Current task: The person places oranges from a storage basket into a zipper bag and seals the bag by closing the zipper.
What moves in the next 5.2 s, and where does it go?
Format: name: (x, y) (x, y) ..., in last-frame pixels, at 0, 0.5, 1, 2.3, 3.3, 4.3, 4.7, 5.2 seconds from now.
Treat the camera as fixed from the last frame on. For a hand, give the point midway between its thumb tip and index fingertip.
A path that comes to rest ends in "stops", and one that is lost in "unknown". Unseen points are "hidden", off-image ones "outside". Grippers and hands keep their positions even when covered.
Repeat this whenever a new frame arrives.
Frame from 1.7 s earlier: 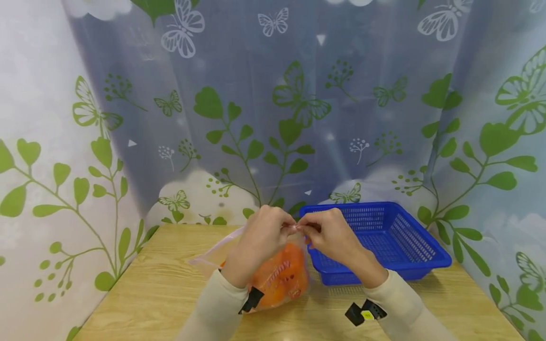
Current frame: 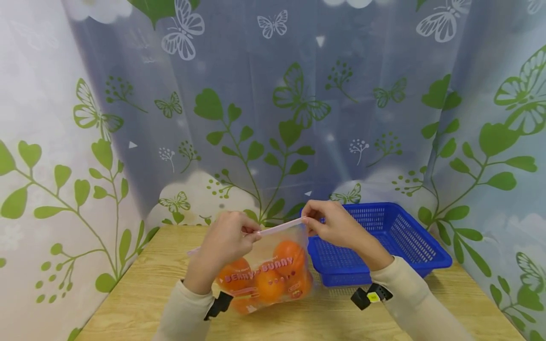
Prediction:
clear zipper bag of oranges: (265, 269) (265, 269) (266, 267) (266, 261) (258, 271) (251, 276) (250, 278) (255, 281)
left hand: (262, 232) (252, 236) (237, 236) (218, 234) (221, 239) (222, 236) (240, 253) (240, 269)
right hand: (301, 220) (309, 220) (312, 218) (313, 213) (296, 238) (276, 240) (272, 242) (264, 272)

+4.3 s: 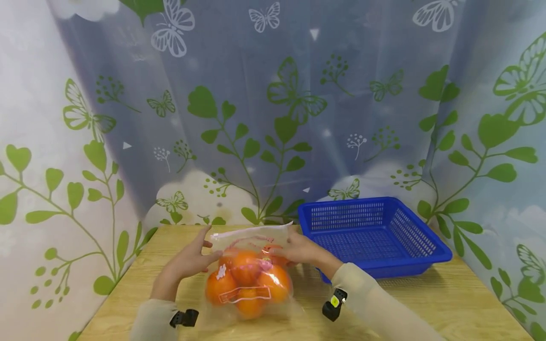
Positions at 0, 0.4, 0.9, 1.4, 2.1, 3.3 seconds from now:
clear zipper bag of oranges: (250, 275) (250, 277) (254, 280) (253, 280) (252, 278) (236, 267)
left hand: (220, 236) (238, 252) (239, 268) (234, 274) (230, 268) (212, 259)
right hand: (274, 238) (270, 240) (263, 270) (264, 277) (262, 275) (245, 263)

